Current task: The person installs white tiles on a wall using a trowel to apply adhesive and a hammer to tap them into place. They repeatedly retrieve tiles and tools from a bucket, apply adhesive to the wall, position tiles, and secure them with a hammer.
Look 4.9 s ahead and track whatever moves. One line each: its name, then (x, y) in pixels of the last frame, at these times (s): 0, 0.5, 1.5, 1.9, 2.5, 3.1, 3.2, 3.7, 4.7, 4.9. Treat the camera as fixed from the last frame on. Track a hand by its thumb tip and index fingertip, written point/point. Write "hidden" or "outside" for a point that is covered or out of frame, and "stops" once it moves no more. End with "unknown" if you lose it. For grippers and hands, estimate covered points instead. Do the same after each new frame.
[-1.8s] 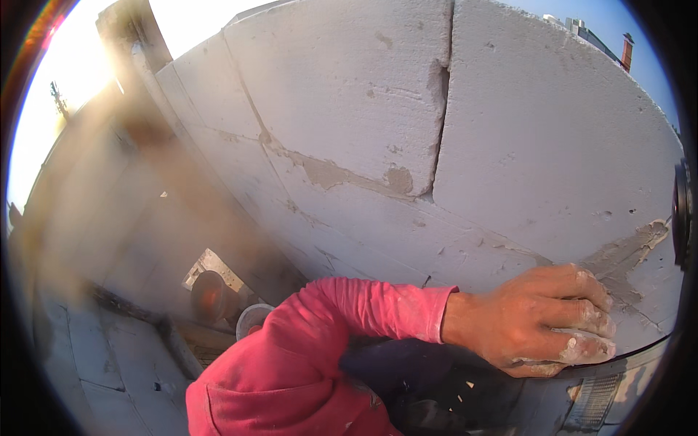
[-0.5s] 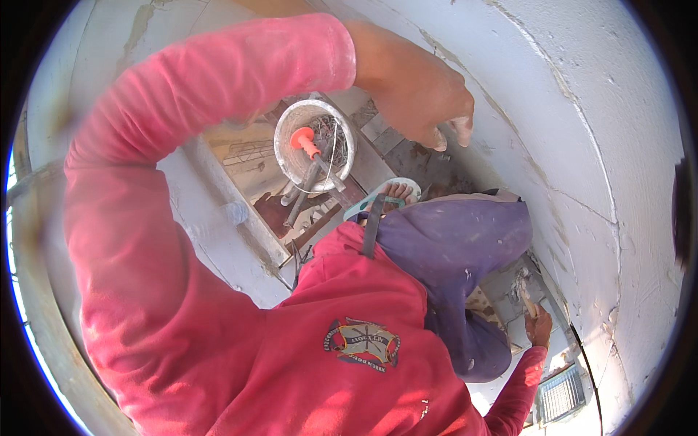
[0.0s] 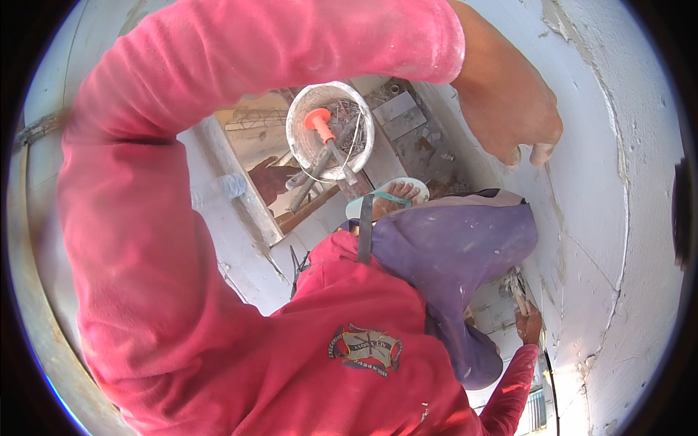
claw hammer with wooden handle: (519, 295) (503, 335) hidden outside (465, 351) (465, 374) stops
stained rectangular board: hidden hidden (460, 337) (460, 337) (460, 337) (460, 337) (460, 337) (469, 334) (509, 301) (511, 295)
small white block piece: hidden hidden (461, 344) (461, 344) (461, 344) (461, 344) (469, 345) (440, 373) (427, 343) (434, 316)
left hand: (511, 158)/(530, 151) outside/(472, 415) unknown
right hand: (517, 312)/(524, 304) (495, 350)/(502, 352) unknown

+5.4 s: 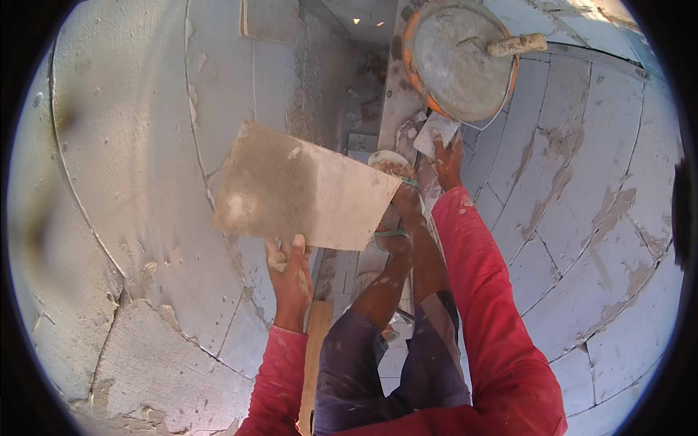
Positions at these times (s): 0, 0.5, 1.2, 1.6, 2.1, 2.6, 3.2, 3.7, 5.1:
stained rectangular board: (303, 190) (315, 200) (348, 247) (372, 417) outside (402, 417) (419, 373) stops
small white block piece: (435, 134) (434, 131) (442, 151) stops
left hand: (302, 238)/(272, 218) (315, 246)/(289, 226) (243, 424)/(240, 382) outside outside outside (394, 406)/(401, 401) (391, 400)/(398, 395) (393, 398)/(401, 393)
right hand: (435, 133)/(449, 127) (438, 122)/(450, 112) (420, 411)/(400, 378) unknown

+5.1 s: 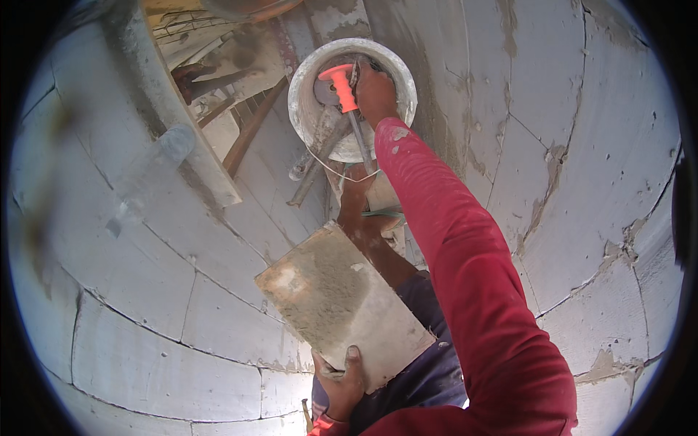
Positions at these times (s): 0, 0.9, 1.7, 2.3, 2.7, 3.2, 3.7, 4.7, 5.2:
stained rectangular board: (344, 306) (352, 305) (338, 310) (378, 412) hidden outside outside (470, 351) (468, 339)
left hand: (354, 349)/(333, 336) (366, 347)/(341, 333) (351, 353)/(328, 338) outside/(357, 424) unknown
right hand: (361, 77)/(361, 67) (371, 94)/(379, 83) (366, 91)/(375, 77) (551, 354)/(548, 338) unknown

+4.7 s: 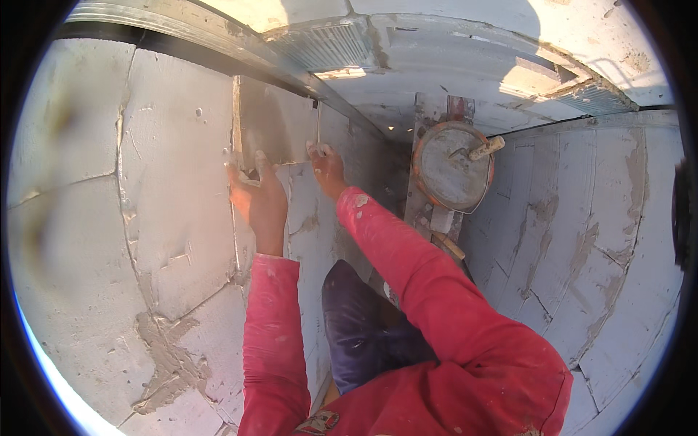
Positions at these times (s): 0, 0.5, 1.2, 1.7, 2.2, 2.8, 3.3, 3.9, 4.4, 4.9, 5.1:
claw hammer with wooden handle: (448, 244) (448, 244) (448, 244) (448, 244) (448, 244) (448, 244) (448, 244) (448, 244) (422, 225) (372, 166) (341, 114)
stained rectangular board: (275, 122) (298, 126) (308, 136) (309, 140) (289, 157) (282, 163) (334, 155) (331, 147) (322, 146) (317, 142) (309, 144)
small metal nails: hidden hidden hidden hidden (319, 146) (312, 148) (350, 163) hidden hidden hidden hidden
left hand: (261, 156)/(235, 158) (287, 157)/(276, 135) (295, 167)/(290, 145) (319, 162)/(319, 151) (316, 152)/(312, 146) (307, 164)/(305, 154) (342, 162)/(338, 154) (341, 146)/(338, 138) (341, 144)/(337, 141) (336, 142)/(333, 143) (329, 143)/(329, 146)
right hand: (306, 144)/(312, 154) (317, 142)/(321, 149) (322, 145)/(326, 152) (338, 136)/(338, 135) (322, 144)/(317, 143) (317, 149)/(316, 143) (355, 172)/(355, 160) (439, 244)/(445, 234) (436, 243)/(440, 234) (407, 211)/(406, 202) (381, 174)/(384, 161)

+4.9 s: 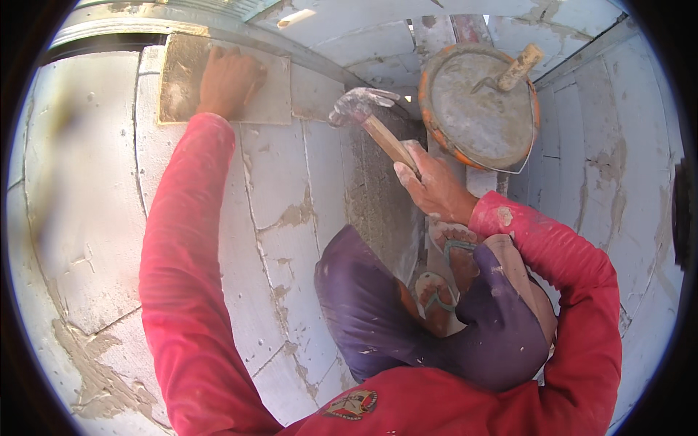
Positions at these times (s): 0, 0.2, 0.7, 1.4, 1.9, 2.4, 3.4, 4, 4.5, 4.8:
claw hammer with wooden handle: (378, 131) (301, 68) (297, 79) (283, 72) (275, 69) (284, 63) (289, 57) (271, 60) (272, 56) (260, 79)
stained rectangular board: (225, 81) (215, 88) (223, 83) (219, 80) (213, 80) (214, 76) (217, 74) (196, 59) (195, 75) (200, 77)
left hand: (255, 73)/(254, 78) (246, 80)/(249, 84) (245, 83)/(248, 87) (250, 76)/(244, 76) (229, 91)/(230, 68) (245, 66)/(242, 71) (250, 64)/(244, 74) (183, 48)/(185, 30) (166, 76)/(140, 68) (174, 77)/(141, 64)
right hand: (401, 168)/(403, 154) (324, 97)/(336, 78) (300, 111)/(314, 81) (298, 107)/(309, 77) (293, 107)/(304, 79) (301, 106)/(313, 78) (301, 103)/(316, 75) (266, 96)/(282, 82) (282, 101)/(300, 85) (281, 117)/(297, 99)

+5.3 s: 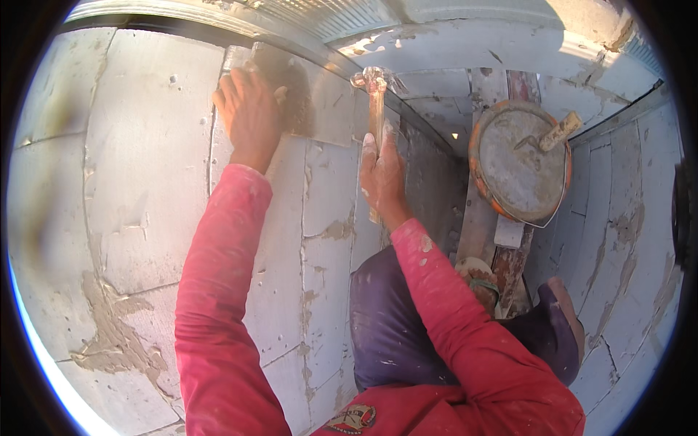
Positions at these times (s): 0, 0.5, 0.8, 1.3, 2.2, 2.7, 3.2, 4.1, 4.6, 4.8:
claw hammer with wooden handle: (376, 111) (384, 110) (377, 109) (364, 127) (375, 122) (373, 122) (380, 119) (389, 121) (356, 136) (378, 126)
stained rectangular board: (302, 95) (312, 90) (286, 93) (270, 96) (281, 93) (292, 93) (289, 97) (291, 95) (289, 96) (286, 101)
left hand: (280, 86)/(252, 72) (286, 81)/(257, 66) (264, 83)/(230, 58) (247, 91)/(211, 65) (258, 90)/(227, 62) (266, 89)/(239, 62) (264, 89)/(239, 69) (266, 89)/(238, 61) (258, 87)/(238, 69) (260, 92)/(237, 73)
right hand: (368, 137)/(380, 127) (375, 139)/(389, 124) (361, 137)/(375, 119) (354, 155)/(371, 140) (362, 145)/(377, 134) (361, 145)/(376, 131) (366, 144)/(380, 133) (364, 146)/(379, 136) (353, 154)/(367, 146) (358, 152)/(373, 143)

